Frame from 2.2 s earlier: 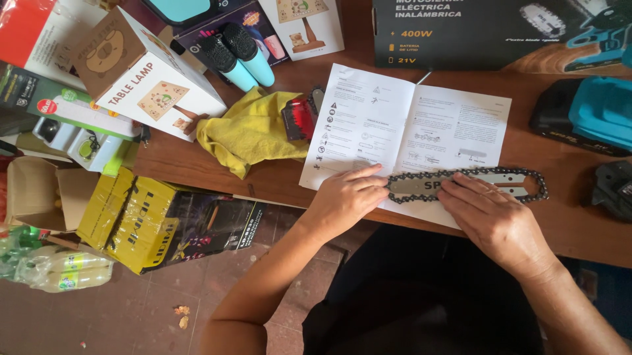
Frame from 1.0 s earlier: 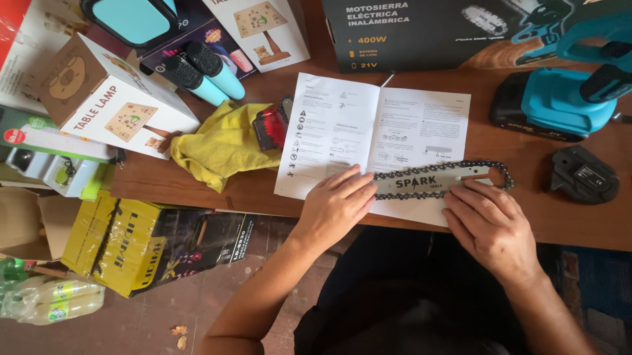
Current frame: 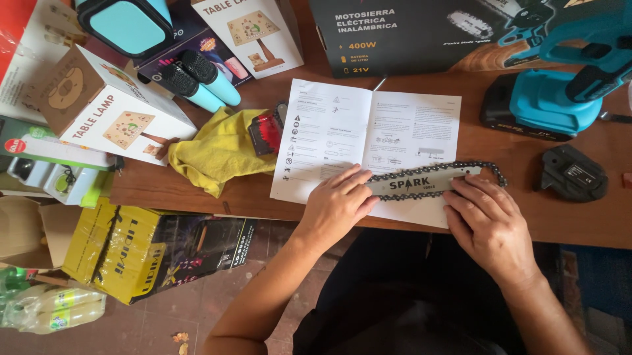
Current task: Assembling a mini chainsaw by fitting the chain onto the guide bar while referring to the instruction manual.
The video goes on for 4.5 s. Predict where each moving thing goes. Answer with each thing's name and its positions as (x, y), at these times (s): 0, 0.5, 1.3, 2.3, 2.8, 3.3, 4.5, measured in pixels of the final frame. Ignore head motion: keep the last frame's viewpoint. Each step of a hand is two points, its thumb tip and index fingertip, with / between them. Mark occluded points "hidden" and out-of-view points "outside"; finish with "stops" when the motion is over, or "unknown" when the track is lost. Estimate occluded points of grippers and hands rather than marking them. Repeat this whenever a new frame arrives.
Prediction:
left hand: (375, 200)/(367, 194) (395, 200)/(388, 174) (400, 200)/(401, 166) (411, 200)/(410, 163) (410, 201)/(411, 163) stops
right hand: (447, 205)/(446, 193) (447, 206)/(446, 196) (446, 207)/(446, 196) (444, 207)/(444, 195) (449, 202)/(446, 193) (434, 204)/(437, 158) (435, 200)/(424, 146)

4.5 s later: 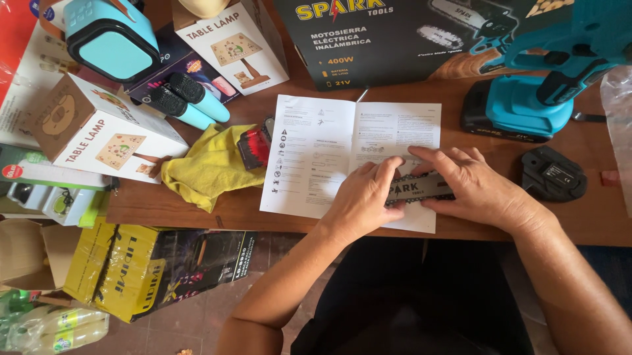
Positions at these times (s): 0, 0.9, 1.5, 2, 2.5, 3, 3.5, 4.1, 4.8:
left hand: (403, 207)/(399, 164) (401, 205)/(404, 178) (401, 206)/(402, 177) (399, 205)/(403, 178) (400, 205)/(403, 178) (423, 207)/(417, 175) (424, 205)/(424, 174) (422, 206)/(431, 170) (436, 204)/(438, 170)
right hand: (426, 204)/(412, 151) (442, 193)/(431, 157) (444, 199)/(438, 156) (443, 205)/(434, 155) (442, 201)/(433, 158) (444, 201)/(437, 162) (467, 214)/(473, 149) (465, 205)/(473, 163) (458, 202)/(457, 140)

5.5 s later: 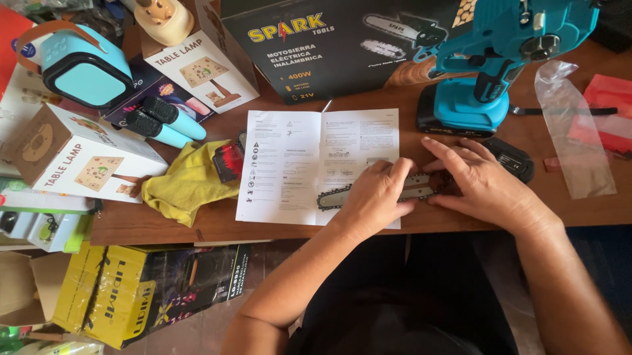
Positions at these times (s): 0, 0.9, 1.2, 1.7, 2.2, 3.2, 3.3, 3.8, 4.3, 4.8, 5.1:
left hand: (413, 203)/(409, 172) (413, 203)/(411, 172) (413, 205)/(412, 170) (423, 203)/(423, 168) (422, 203)/(424, 168) (426, 201)/(425, 165) (424, 200)/(425, 162) (426, 206)/(426, 151) (373, 212)/(372, 169) stops
right hand: (432, 200)/(426, 140) (441, 197)/(435, 142) (441, 196)/(435, 142) (450, 199)/(443, 156) (457, 194)/(454, 158) (432, 206)/(430, 151) (434, 206)/(429, 147) (437, 203)/(430, 139) (435, 204)/(430, 143) (432, 207)/(424, 150) (408, 211)/(393, 156)

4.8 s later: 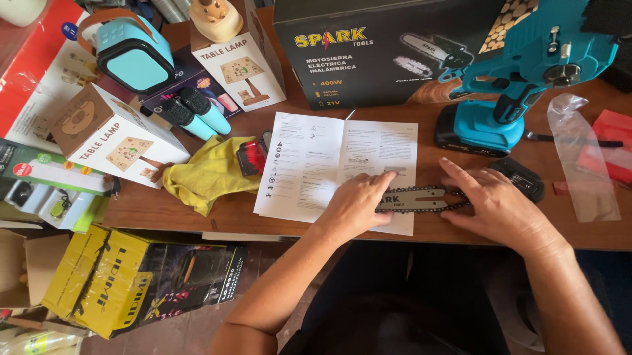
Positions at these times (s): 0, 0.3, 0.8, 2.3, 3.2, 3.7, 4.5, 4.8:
left hand: (389, 215)/(393, 175) (390, 217)/(392, 175) (397, 218)/(395, 180) (396, 215)/(392, 183) (390, 209)/(382, 192) (389, 207)/(387, 180) (371, 195)/(372, 178) (368, 208)/(366, 193)
right hand: (446, 215)/(443, 159) (423, 216)/(414, 162) (424, 216)/(417, 168) (429, 215)/(428, 173) (398, 183)/(374, 162) (450, 187)/(445, 174) (478, 187)/(458, 183) (475, 189)/(456, 185)

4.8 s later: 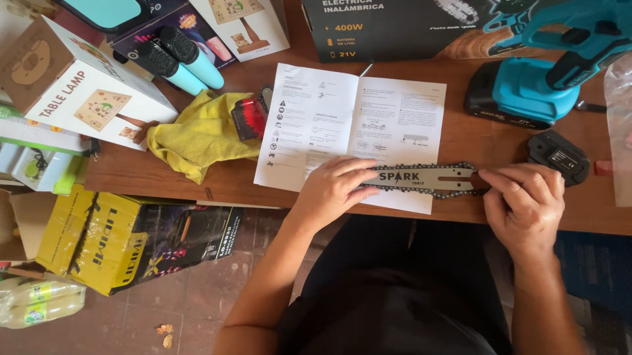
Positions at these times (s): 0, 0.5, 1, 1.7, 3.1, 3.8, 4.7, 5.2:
silver SPARK guide bar: (411, 177) (411, 178) (411, 178) (412, 181) (422, 179) (425, 175) (428, 176) (420, 164)
left hand: (377, 192)/(375, 175) (372, 178)/(378, 164) (368, 167)/(377, 161) (368, 166)/(380, 151) (358, 157)/(360, 154) (361, 158)/(367, 150) (369, 154)/(363, 156) (367, 148)/(360, 150)
right hand: (505, 178)/(483, 172) (462, 175)/(461, 156) (460, 170)/(460, 161) (470, 157)/(455, 145) (488, 180)/(489, 164) (499, 176)/(503, 169) (495, 170)/(507, 162) (500, 181)/(510, 158)

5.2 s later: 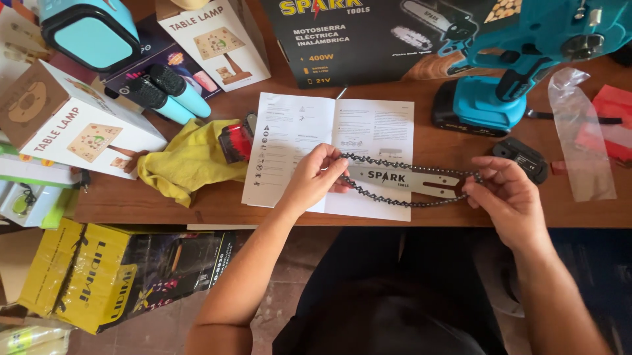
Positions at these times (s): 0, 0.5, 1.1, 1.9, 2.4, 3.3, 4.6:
black saw chain loop: (408, 180) (413, 176) (416, 179) (399, 178) stops
left hand: (347, 162)/(342, 164) (351, 158)/(345, 163) (342, 171)/(338, 167) (333, 168)/(331, 178) (329, 163)/(330, 172) stops
right hand: (469, 184)/(474, 163) (480, 174)/(480, 155) (483, 192)/(485, 181) (473, 195)/(460, 191) (478, 190)/(457, 187) stops

